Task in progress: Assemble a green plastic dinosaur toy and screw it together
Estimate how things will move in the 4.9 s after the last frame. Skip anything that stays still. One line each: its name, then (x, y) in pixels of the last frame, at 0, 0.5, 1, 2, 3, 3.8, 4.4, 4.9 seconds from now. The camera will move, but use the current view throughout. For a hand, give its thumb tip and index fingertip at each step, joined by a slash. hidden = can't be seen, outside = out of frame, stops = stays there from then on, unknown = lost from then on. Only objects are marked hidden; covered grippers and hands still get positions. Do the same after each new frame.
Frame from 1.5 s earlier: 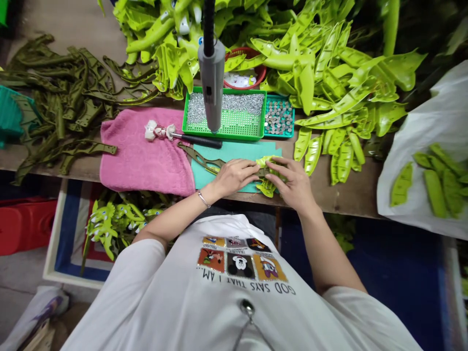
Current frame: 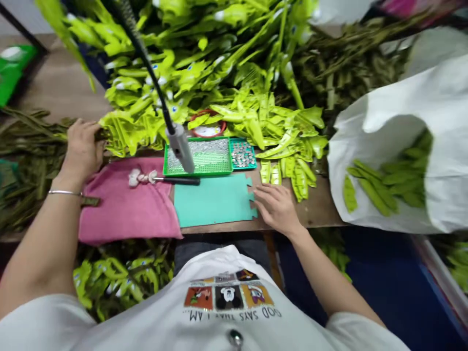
lime green dinosaur body shell: (130, 131) (152, 130) stops
olive green dinosaur tail piece: (159, 181) (120, 151) (120, 151) (120, 151) (120, 151) (120, 151) hidden hidden
lime green dinosaur body shell: (307, 119) (280, 151) (247, 189) (247, 195) (248, 194) (248, 194) (244, 208) (137, 116)
olive green dinosaur tail piece: (84, 201) (77, 211) (72, 218) (192, 207) (193, 208) (191, 214) (183, 215) (93, 126)
left hand: (113, 143)/(108, 124) (112, 130)/(104, 115) (91, 207)/(100, 202) (233, 208)/(236, 194) (227, 213)/(231, 199) (229, 213)/(231, 199) (210, 219)/(220, 207) (108, 132)/(111, 113)

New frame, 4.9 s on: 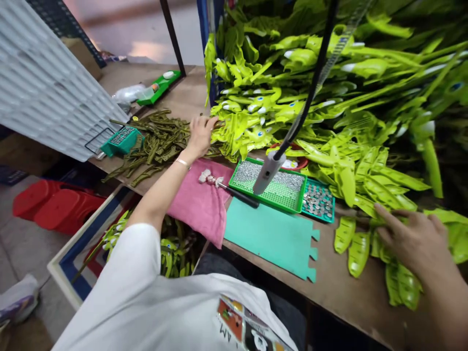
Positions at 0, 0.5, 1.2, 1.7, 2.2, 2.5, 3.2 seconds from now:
lime green dinosaur body shell: (233, 127) (223, 133) stops
lime green dinosaur body shell: (439, 229) (377, 231) (288, 234) (298, 237) (294, 233) stops
olive green dinosaur tail piece: hidden hidden (153, 190) (241, 215) (233, 210) (235, 213) (234, 218)
left hand: (207, 132)/(215, 120) (195, 142)/(201, 134) (156, 202)/(149, 204) (250, 249)/(252, 249) (259, 234)/(274, 221) (266, 236)/(277, 222) (264, 241)/(273, 223)

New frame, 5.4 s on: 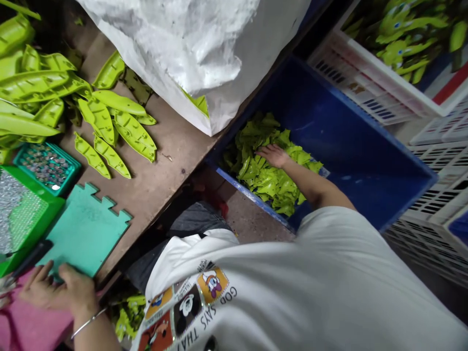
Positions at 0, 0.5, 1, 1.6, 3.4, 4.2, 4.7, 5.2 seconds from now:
bunch of lime green body shells: (267, 161) (267, 161) (262, 155) (286, 151) (71, 144) stops
lime green dinosaur body shell: hidden hidden hidden hidden (35, 256) (106, 234) (117, 215) (119, 216)
olive green dinosaur tail piece: hidden hidden hidden hidden outside (64, 308) (24, 349) (49, 289)
left hand: (69, 265)/(48, 257) (68, 263)/(59, 254) (71, 265)/(61, 251) (70, 264)/(70, 258) outside outside/(28, 340) (48, 316)/(32, 301) (93, 260)/(88, 242)
right hand: (266, 157)/(257, 154) (254, 158)/(247, 156) (244, 162)/(244, 164) (258, 159)/(261, 153) (35, 298)/outside (52, 256)/(46, 251) (90, 251)/(103, 241) (105, 247)/(105, 242)

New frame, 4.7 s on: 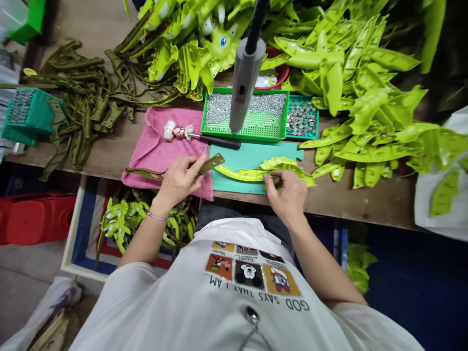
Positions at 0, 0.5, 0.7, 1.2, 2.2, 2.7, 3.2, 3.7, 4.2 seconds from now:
lime green dinosaur body shell: (279, 170) (282, 173) (280, 172) (281, 171) (267, 177) outside (169, 40) (164, 63) (164, 63)
olive green dinosaur tail piece: (172, 174) (210, 160) (215, 165) (217, 168) (191, 152) (100, 15) (118, 41) hidden hidden
lime green dinosaur body shell: (439, 148) (439, 148) (439, 148) (439, 148) (439, 148) (425, 141) (325, 159) (278, 181) (277, 176)
olive green dinosaur tail piece: hidden hidden hidden hidden hidden hidden hidden (105, 103) (111, 121)
left hand: (197, 173)/(203, 156) (253, 179)/(265, 167) (253, 181)/(264, 168) (255, 180)/(266, 166) (229, 181)/(269, 169) (136, 6)/outside (148, 73)/(142, 29) (133, 109)/(119, 88) (136, 134)/(122, 122)
right hand: (265, 175)/(268, 177) (285, 187)/(285, 183) (282, 186)/(276, 174) (277, 182)/(271, 174) (355, 151)/(345, 136) (368, 148)/(357, 147) (288, 171)/(275, 153) (246, 189)/(230, 173) (267, 181)/(256, 167)

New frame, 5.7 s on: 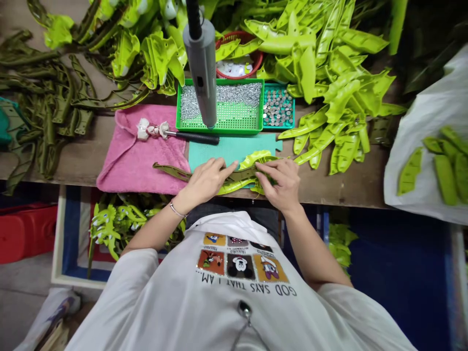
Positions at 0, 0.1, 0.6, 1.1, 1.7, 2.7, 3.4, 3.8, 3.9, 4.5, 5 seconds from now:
lime green dinosaur body shell: (258, 168) (258, 168) (259, 166) (260, 165) (257, 165) outside outside outside outside hidden hidden
olive green dinosaur tail piece: (196, 176) (189, 180) (200, 186) (193, 179) (197, 175) outside outside outside outside hidden hidden
lime green dinosaur body shell: hidden hidden hidden hidden hidden (345, 123) (335, 120) (270, 158) (252, 168) (258, 163) (267, 156)
olive green dinosaur tail piece: hidden hidden hidden hidden hidden hidden hidden (75, 134) (79, 132) (23, 151) (195, 150)
left hand: (223, 173)/(235, 164) (221, 175)/(236, 166) (235, 185)/(241, 168) (233, 183)/(244, 169) (243, 188)/(246, 167) outside (98, 128)/(103, 117) (83, 138)/(83, 134) (84, 134)/(88, 130) (18, 163)/outside (250, 171)/(251, 143)
right hand: (258, 172)/(255, 166) (258, 172)/(254, 166) (260, 172)/(254, 169) (259, 173)/(254, 169) (259, 175)/(253, 170) (284, 177)/(286, 167) (315, 142)/(307, 145) unknown

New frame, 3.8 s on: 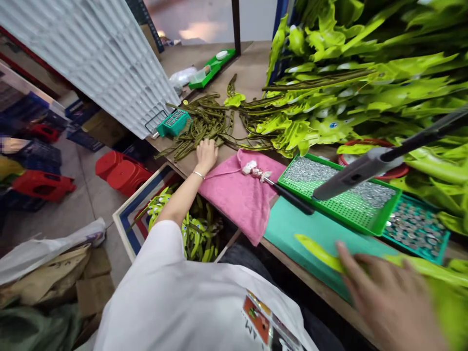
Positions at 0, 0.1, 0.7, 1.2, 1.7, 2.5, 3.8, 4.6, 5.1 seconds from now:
lime green dinosaur body shell: (409, 279) (377, 272) (381, 270) (395, 271) (393, 267) (385, 265) (373, 58) (384, 58) (384, 58)
olive green dinosaur tail piece: (205, 142) (207, 142) (195, 145) (282, 201) (273, 205) (276, 215) (285, 68) (309, 81) (309, 81)
lime green dinosaur body shell: hidden hidden hidden outside outside outside outside (359, 239) (358, 231)
left hand: (214, 149)/(215, 146) (215, 147)/(218, 145) (210, 157)/(203, 143) (348, 265)/(366, 239) (328, 243)/(350, 236) (326, 253)/(345, 247) (353, 68)/(360, 51) (246, 99)/(244, 101) (242, 98)/(237, 96)

